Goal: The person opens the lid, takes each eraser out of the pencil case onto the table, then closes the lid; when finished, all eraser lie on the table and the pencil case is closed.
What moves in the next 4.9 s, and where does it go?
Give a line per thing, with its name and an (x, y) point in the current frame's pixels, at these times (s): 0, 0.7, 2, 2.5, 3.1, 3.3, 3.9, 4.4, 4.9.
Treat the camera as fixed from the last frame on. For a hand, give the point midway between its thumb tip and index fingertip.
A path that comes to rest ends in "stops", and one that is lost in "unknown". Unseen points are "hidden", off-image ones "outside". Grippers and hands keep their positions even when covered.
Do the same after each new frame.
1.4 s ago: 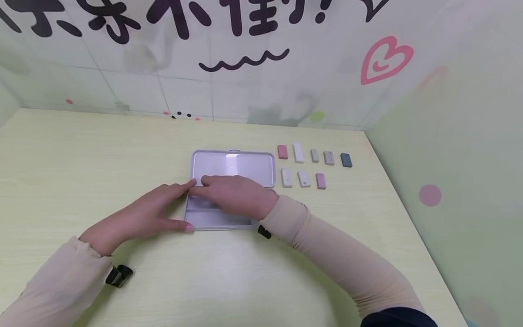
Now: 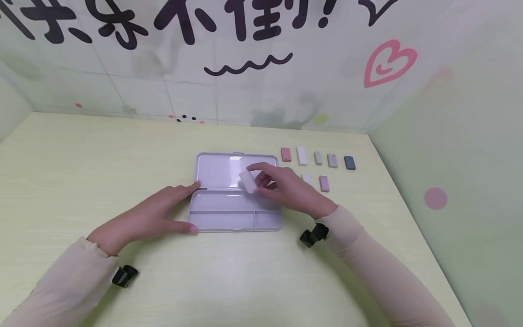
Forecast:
white eraser: (248, 182) (307, 178) (341, 184) stops
right hand: (253, 184) (311, 179) (347, 186) (346, 187) (348, 184) (340, 172) (286, 158) (273, 158) (273, 157)

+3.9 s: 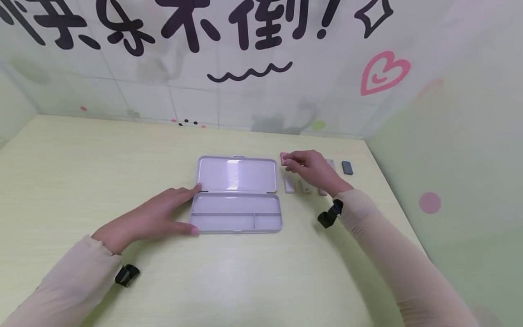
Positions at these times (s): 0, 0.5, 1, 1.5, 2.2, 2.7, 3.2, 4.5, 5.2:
lavender pencil case: (236, 194) (236, 194) (236, 195) (237, 195) (236, 206) (237, 210) (235, 209) (237, 209) hidden
right hand: (286, 162) (272, 162) (272, 161) (275, 159) (276, 188) (271, 210) (266, 215) (267, 213) unknown

